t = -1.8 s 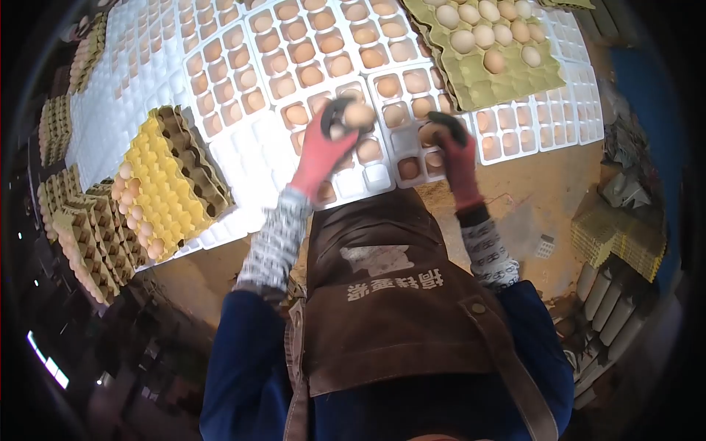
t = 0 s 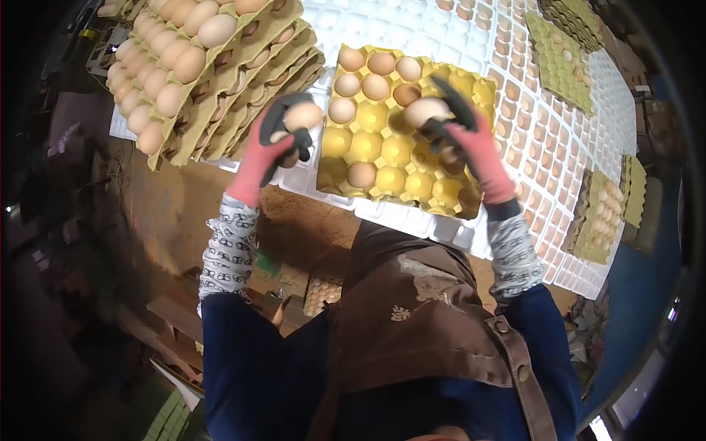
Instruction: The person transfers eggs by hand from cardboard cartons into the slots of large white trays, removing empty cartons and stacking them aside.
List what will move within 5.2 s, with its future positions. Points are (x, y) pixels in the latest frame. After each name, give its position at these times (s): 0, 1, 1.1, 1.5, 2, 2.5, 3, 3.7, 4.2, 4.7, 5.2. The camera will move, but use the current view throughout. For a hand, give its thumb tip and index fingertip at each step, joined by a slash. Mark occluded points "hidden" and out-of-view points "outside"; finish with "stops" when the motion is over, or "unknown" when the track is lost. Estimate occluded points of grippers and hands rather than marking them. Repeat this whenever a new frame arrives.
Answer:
yellow egg carton: (399, 135) (399, 135) (399, 135) (399, 135) (399, 135) (399, 135) (399, 135) (399, 135) (399, 135) (585, 150) (650, 200)
handful of eggs: (298, 123) (485, 208) (488, 199) (485, 208) hidden hidden hidden hidden hidden hidden hidden
handful of eggs: (430, 119) (526, 184) (516, 178) (509, 155) hidden hidden hidden hidden hidden hidden hidden
handful of eggs: hidden hidden hidden hidden (322, 159) (310, 62) (363, 50) (451, 230) hidden hidden hidden
handful of eggs: hidden hidden hidden hidden (433, 46) (433, 51) (536, 133) (473, 185) hidden hidden hidden
left hand: (311, 140)/(309, 105) (488, 219)/(482, 196) (489, 212)/(487, 190) (506, 227)/(511, 215) (345, 155)/(323, 131) (328, 74)/(324, 41) (357, 63)/(352, 39) (447, 243)/(441, 220) (455, 233)/(461, 215) (450, 235)/(453, 214) (468, 242)/(468, 216)
right hand: (424, 125)/(419, 89) (528, 177)/(521, 166) (521, 177)/(514, 166) (515, 145)/(511, 125) (431, 46)/(418, 34) (417, 54)/(410, 33) (534, 149)/(535, 128) (478, 186)/(479, 170) (489, 168)/(498, 146) (607, 214)/(607, 207) (648, 228)/(644, 234)

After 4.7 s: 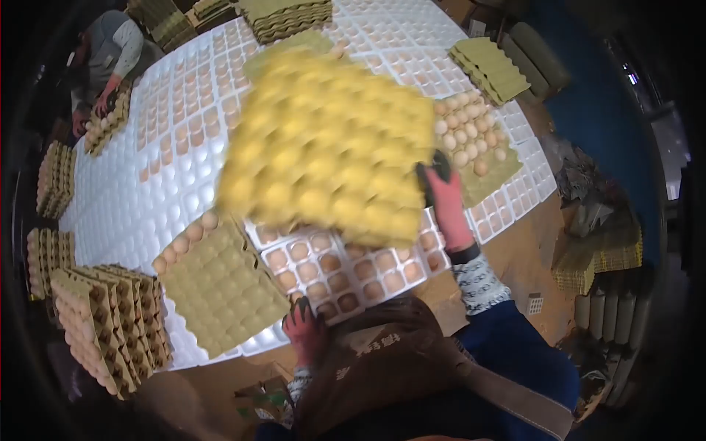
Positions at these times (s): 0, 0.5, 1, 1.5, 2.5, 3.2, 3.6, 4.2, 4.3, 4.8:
yellow egg carton: (329, 149) (511, 53) (489, 59) (426, 46) stops
green cartons with a row of eggs: (218, 284) (218, 284) (218, 284) (218, 284) (489, 144) (495, 133) stops
tall stack of full green egg cartons: (110, 325) (110, 325) (110, 325) (110, 325) (110, 325) (112, 325) (136, 321) (135, 332) (134, 330) (347, 243)
left hand: (320, 318)/(305, 303) (332, 315)/(310, 300) (330, 313)/(310, 298) (168, 320)/(166, 313) (476, 165)/(454, 146) (128, 367)/(128, 359) (126, 346)/(126, 340) (131, 330)/(131, 323) (147, 322)/(147, 313) (248, 281)/(246, 269)
right hand: (421, 168)/(426, 152) (535, 77)/(540, 85) (496, 98)/(501, 88) (353, 146)/(343, 140) (522, 109)/(519, 110) (118, 248)/(120, 250) (131, 258)/(137, 248) (143, 267)/(148, 258) (154, 273)/(158, 264) (436, 285)/(437, 283)

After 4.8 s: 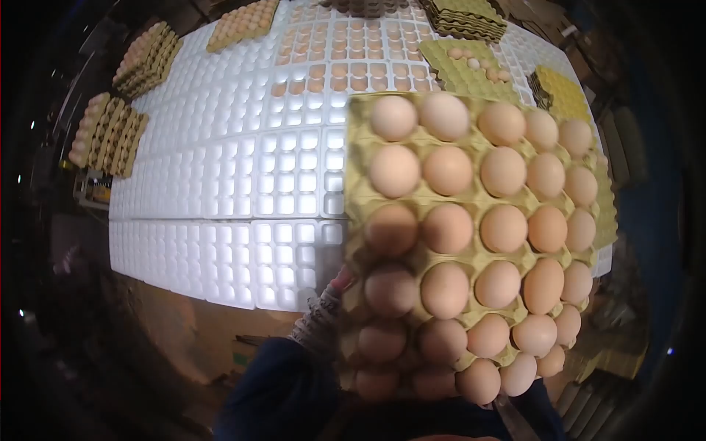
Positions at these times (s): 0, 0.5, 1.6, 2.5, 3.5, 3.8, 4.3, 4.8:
tall stack of full green egg cartons: (469, 243) (510, 232) stops
handful of eggs: hidden (504, 137) (501, 110) (308, 100) hidden hidden hidden hidden
handful of eggs: hidden (557, 165) (574, 150) (356, 100) hidden hidden hidden hidden
handful of eggs: hidden hidden hidden hidden (521, 196) (531, 188) (548, 197) (359, 163)
handful of eggs: hidden hidden hidden hidden hidden (608, 232) (588, 235) (530, 155)
left hand: (383, 242)/(380, 228) (433, 162)/(429, 151) (551, 150)/(546, 115) (294, 83)/(301, 86) (512, 205)/(535, 176) (558, 168)/(549, 154) (538, 209)/(538, 171) (364, 160)/(384, 152)
right hand: (506, 308)/(505, 307) (571, 233)/(568, 228) (589, 182)/(588, 142) (344, 101)/(355, 90) (565, 226)/(552, 181) (609, 216)/(599, 192) (557, 252)/(562, 210) (549, 163)/(528, 136)

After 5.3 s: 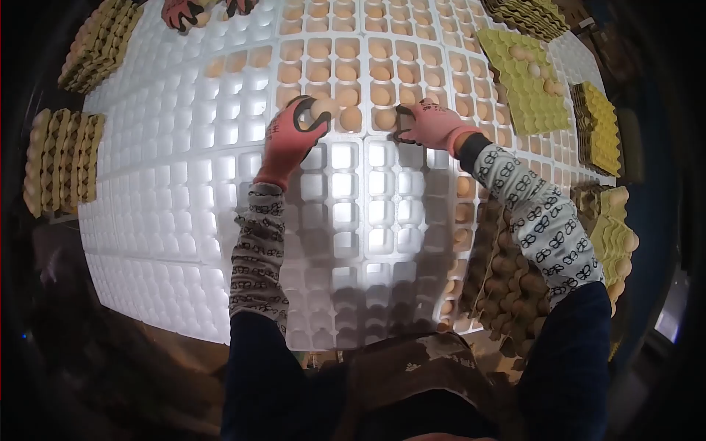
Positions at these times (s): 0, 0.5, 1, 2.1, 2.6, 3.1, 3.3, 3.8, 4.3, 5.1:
handful of eggs: (313, 115) (337, 121) hidden hidden hidden hidden hidden hidden hidden hidden
handful of eggs: (399, 118) (423, 125) hidden hidden hidden hidden hidden hidden hidden hidden
handful of eggs: hidden hidden hidden (613, 217) (335, 145) (327, 143) stops
handful of eggs: hidden hidden hidden (643, 221) (386, 144) (415, 143) stops
handful of eggs: hidden hidden hidden hidden hidden hidden hidden (627, 315) (614, 330) (332, 204)
handful of eggs: hidden hidden hidden hidden hidden hidden hidden (630, 322) (620, 317) (409, 227)
left hand: (323, 117)/(313, 94) (319, 103)/(314, 79) (625, 274)/(635, 255) (648, 300)/(648, 269) (324, 152)/(326, 144) (297, 148)/(302, 125) (405, 138)/(418, 110) (628, 327)/(635, 300) (610, 346)/(618, 313) (322, 202)/(333, 194)
right hand: (399, 135)/(407, 112) (434, 83)/(429, 57) (624, 272)/(638, 246) (661, 280)/(658, 250) (390, 173)/(395, 145) (442, 184)/(459, 158) (530, 409)/(549, 402) (635, 327)/(637, 312) (603, 335)/(618, 323) (418, 239)/(427, 213)

